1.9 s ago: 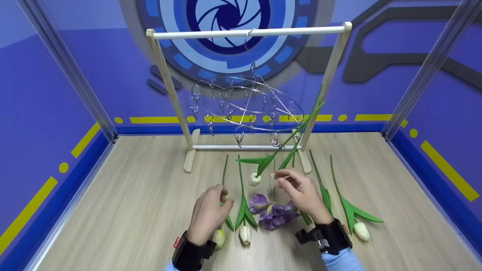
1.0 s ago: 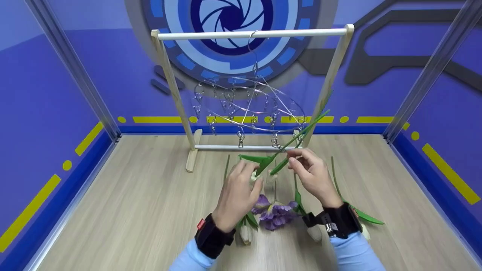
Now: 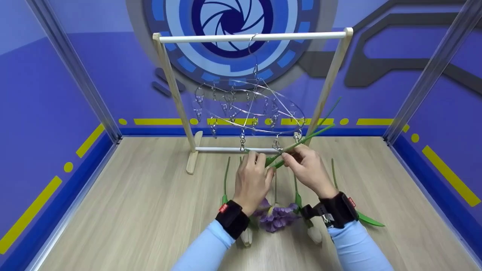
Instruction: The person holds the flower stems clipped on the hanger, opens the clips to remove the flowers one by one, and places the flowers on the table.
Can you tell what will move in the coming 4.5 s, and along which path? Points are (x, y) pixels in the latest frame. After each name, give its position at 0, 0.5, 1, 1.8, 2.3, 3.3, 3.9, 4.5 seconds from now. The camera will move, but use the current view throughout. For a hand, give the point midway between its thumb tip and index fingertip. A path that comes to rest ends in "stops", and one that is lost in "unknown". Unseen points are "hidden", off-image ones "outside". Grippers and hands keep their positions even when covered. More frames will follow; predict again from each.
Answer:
white tulip: (277, 156) (277, 155) (274, 155) (273, 155) (267, 155) (259, 162) (257, 162) (255, 164)
left hand: (272, 167) (272, 165) (270, 166) (266, 171) (267, 170) (264, 174) stops
right hand: (285, 158) (283, 160) (279, 161) (279, 150) (273, 147) (262, 150) (261, 153) (261, 155)

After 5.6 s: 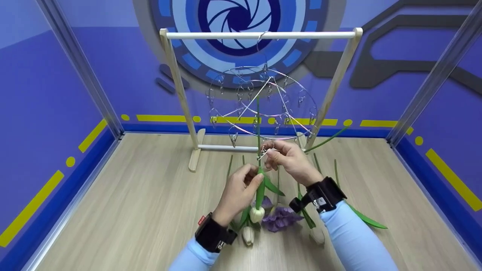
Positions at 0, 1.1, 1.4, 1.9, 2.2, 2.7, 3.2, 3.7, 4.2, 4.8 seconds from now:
white tulip: (260, 166) (259, 168) (259, 169) (259, 170) (259, 170) (258, 171) (258, 171) (258, 172) (257, 173) (255, 175)
left hand: (265, 177) (263, 179) (263, 179) (263, 181) (263, 181) (263, 182) (262, 183) (262, 183) (261, 184) (260, 186)
right hand: (267, 154) (269, 154) (269, 154) (270, 155) (271, 154) (272, 154) (272, 153) (273, 152) (274, 148) (277, 145)

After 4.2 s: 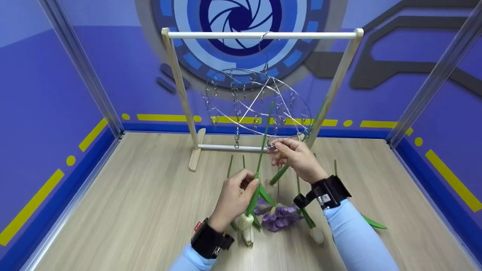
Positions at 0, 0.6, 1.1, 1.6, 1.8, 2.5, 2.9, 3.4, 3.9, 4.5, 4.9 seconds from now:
white tulip: (258, 172) (255, 174) (253, 178) (246, 179) (244, 178) (234, 181) (229, 183) (225, 183) (221, 184) (217, 182) (214, 182)
left hand: (262, 183) (260, 186) (257, 188) (250, 188) (246, 187) (236, 187) (232, 189) (228, 189) (224, 190) (221, 188) (218, 187)
right hand: (275, 148) (278, 145) (282, 144) (284, 149) (286, 152) (292, 167) (294, 172) (292, 177) (291, 177) (281, 181) (274, 187)

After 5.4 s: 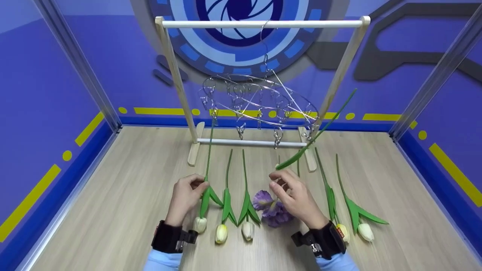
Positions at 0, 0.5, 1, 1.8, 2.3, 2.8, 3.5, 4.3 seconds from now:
white tulip: (206, 179) (202, 183) (201, 186) (205, 190) (208, 191) stops
left hand: (211, 185) (206, 188) (204, 194) (207, 199) (211, 198) (213, 199) (216, 197) (234, 188)
right hand: (272, 184) (270, 184) (269, 185) (268, 186) (268, 186) (269, 187) (272, 185) (292, 175)

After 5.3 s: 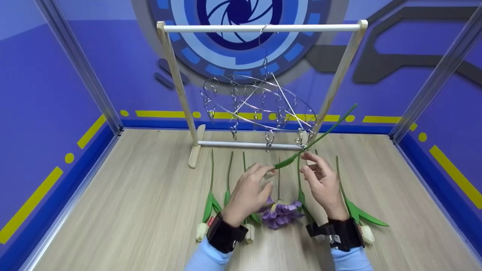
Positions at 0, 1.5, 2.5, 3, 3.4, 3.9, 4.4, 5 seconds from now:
pale pink tulip: (304, 149) (291, 157) (273, 161) (274, 160) (275, 160) (271, 161) (266, 161) (264, 160)
left hand: (275, 177) (281, 175) (266, 185) (262, 184) (259, 182) (258, 182) (260, 181) (265, 187)
right hand: (307, 163) (299, 169) (284, 177) (289, 174) (288, 171) (280, 166) (276, 166) (273, 169)

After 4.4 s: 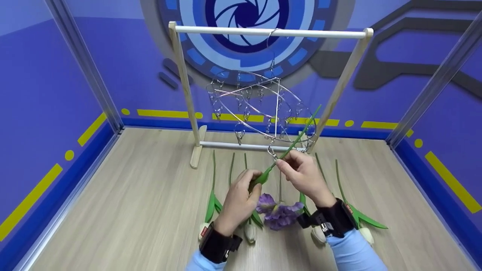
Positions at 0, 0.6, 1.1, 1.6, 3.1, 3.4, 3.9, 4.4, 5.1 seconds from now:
pale pink tulip: (278, 160) (275, 159) (271, 159) (268, 159) (264, 160) stops
round metal clip hanger: (263, 106) (263, 107) (264, 106) (263, 105) (266, 105) (267, 104) (274, 103) stops
right hand: (281, 167) (278, 170) (281, 162) (275, 156) stops

